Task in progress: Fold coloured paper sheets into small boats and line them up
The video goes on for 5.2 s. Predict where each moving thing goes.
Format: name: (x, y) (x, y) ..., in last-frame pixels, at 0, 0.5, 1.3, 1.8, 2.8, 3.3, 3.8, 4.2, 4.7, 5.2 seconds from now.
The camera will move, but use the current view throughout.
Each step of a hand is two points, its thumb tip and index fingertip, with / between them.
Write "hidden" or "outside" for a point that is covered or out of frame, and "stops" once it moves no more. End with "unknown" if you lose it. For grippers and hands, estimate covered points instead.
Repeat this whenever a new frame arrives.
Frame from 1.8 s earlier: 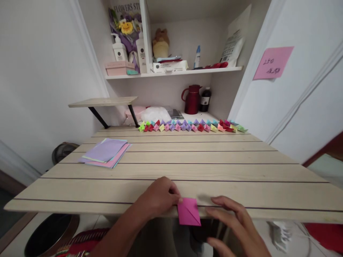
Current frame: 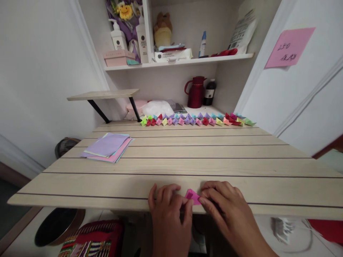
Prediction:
bright pink folded paper: (192, 197) (192, 196) (191, 197) (195, 199) (196, 219) (198, 229) (200, 240) (202, 245) (204, 250) (203, 253)
left hand: (186, 199)/(189, 204) (185, 193)/(184, 198) (180, 193)/(180, 185) (189, 218)/(192, 198) (184, 220)/(190, 224) unknown
right hand: (203, 198)/(200, 199) (197, 194)/(202, 199) (196, 195)/(204, 196) (212, 200)/(202, 189) (206, 226)/(199, 226) unknown

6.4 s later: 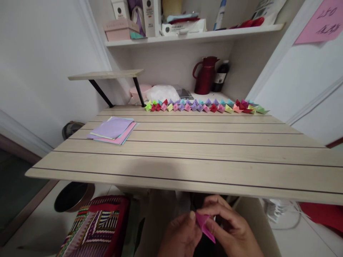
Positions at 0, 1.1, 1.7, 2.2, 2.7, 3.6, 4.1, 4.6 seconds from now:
bright pink folded paper: (204, 225) (196, 218) (201, 224) (204, 218) (213, 168) (185, 123) (188, 126) (188, 126)
left hand: (195, 212)/(203, 216) (189, 210)/(193, 212) (195, 213)/(198, 219) (204, 219)/(202, 220) (213, 163)/(209, 177) (183, 123)/(184, 125) (188, 126)/(190, 127) (185, 126)/(188, 126)
right hand: (205, 218)/(199, 218) (206, 222)/(201, 230) (205, 227)/(205, 242) (206, 223)/(205, 240) (208, 160)/(210, 178) (191, 122)/(189, 118) (192, 124)/(191, 126) (193, 125)/(191, 128)

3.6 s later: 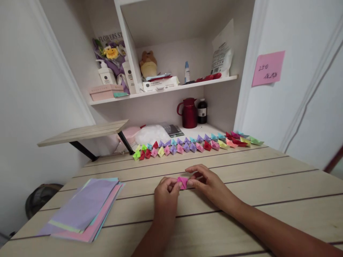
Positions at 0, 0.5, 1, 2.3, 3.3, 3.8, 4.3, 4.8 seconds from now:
bright pink folded paper: (183, 183) (188, 188) (188, 189) (189, 193) (189, 191) stops
left hand: (180, 184)/(182, 186) (187, 188)/(190, 189) (183, 188)/(188, 188) (186, 191)/(187, 195) (184, 189)/(188, 194) (182, 188)/(184, 184) (185, 190)/(188, 192) (182, 191)/(184, 194)
right hand: (189, 181)/(186, 174) (192, 184)/(192, 189) (193, 187)/(192, 191) (192, 187)/(190, 193) (192, 187)/(190, 190) (194, 186)/(192, 190) (193, 187)/(191, 191) (197, 186)/(194, 188)

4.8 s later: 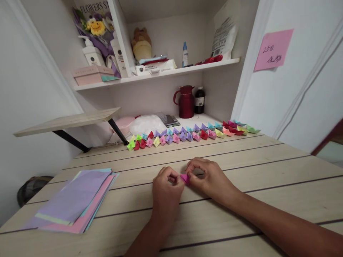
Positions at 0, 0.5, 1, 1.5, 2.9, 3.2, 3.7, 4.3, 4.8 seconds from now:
left hand: (177, 179)/(179, 182) (176, 179)/(179, 182) (180, 180)/(183, 184) (179, 180)/(182, 184) (176, 177)/(177, 168) (179, 180)/(184, 179) (181, 182)/(185, 184) (173, 181)/(176, 181) (178, 181)/(181, 182)
right hand: (192, 173)/(190, 176) (189, 176)/(184, 177) (189, 176)/(185, 179) (191, 176)/(187, 178) (190, 175)/(189, 179) (191, 178)/(188, 182) (190, 180)/(190, 184) (194, 172)/(194, 174) (187, 181)/(182, 171)

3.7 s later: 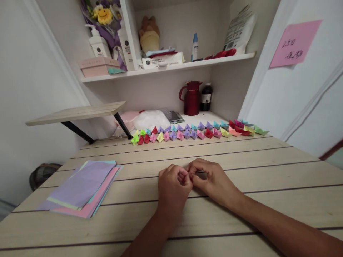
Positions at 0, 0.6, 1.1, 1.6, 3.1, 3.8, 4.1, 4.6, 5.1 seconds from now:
left hand: (184, 178)/(187, 179) (175, 176)/(179, 177) (181, 176)/(184, 178) (181, 176)/(184, 178) (183, 180)/(186, 176) (183, 182)/(185, 181) (184, 183)/(187, 181) (183, 183)/(186, 180) (184, 181)/(190, 170)
right hand: (194, 177)/(193, 181) (197, 169)/(197, 171) (190, 177)/(185, 167) (193, 176)/(188, 174) (196, 177)/(191, 176) (197, 177)/(189, 178) (197, 177)/(192, 177) (195, 177)/(188, 179) (196, 177)/(191, 177)

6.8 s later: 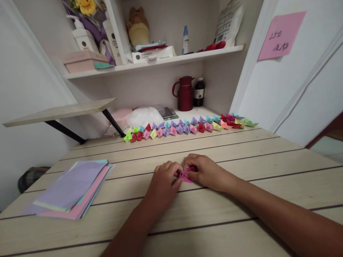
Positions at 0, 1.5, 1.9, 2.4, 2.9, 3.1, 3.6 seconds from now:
bright pink folded paper: (186, 175) (179, 165) (179, 167) (182, 170) (183, 169) (182, 166) (177, 163)
left hand: (179, 180)/(183, 176) (173, 169)/(173, 173) (176, 165)/(170, 162) (182, 172)/(177, 163) (183, 171)/(184, 179) (181, 165)/(187, 172) (178, 160)/(186, 170)
right hand: (189, 174)/(186, 175) (182, 165)/(187, 163) (181, 164)/(183, 155) (187, 167)/(179, 162) (184, 166)/(179, 163) (186, 150)/(184, 155) (190, 152)/(187, 172)

